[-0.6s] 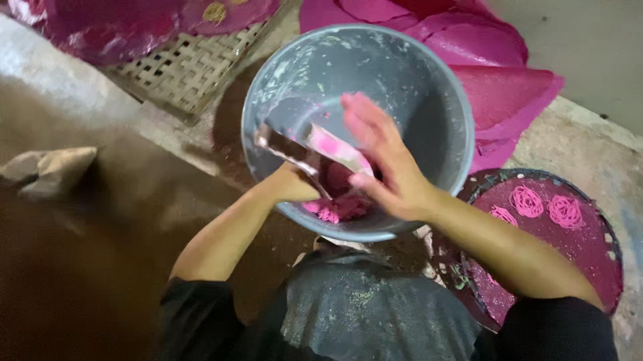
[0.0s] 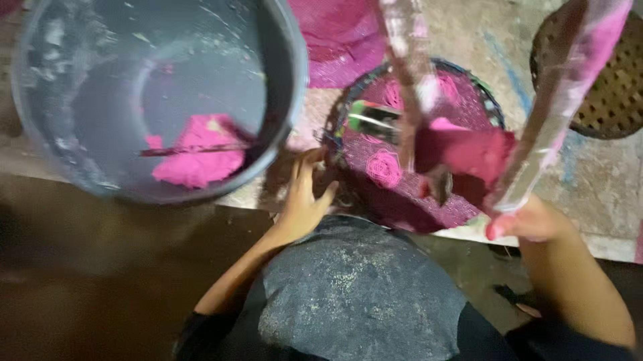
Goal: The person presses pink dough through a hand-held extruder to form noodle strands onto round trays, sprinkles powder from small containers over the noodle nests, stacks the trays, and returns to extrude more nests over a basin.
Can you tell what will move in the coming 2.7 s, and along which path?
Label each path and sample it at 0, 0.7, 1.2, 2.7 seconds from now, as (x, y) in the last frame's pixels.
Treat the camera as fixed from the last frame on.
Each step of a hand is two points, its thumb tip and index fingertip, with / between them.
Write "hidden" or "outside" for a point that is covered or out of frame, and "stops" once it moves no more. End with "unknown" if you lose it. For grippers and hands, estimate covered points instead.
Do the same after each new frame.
hand-held metal noodle extruder: (467, 140) (449, 186) (436, 179) (453, 149)
left hand: (331, 183)/(316, 152) (349, 126)/(417, 92) (361, 120)/(374, 114) (378, 188)/(383, 163)
right hand: (490, 237)/(439, 158) (515, 211)/(460, 220) (483, 197)/(461, 221) (503, 176)/(462, 190)

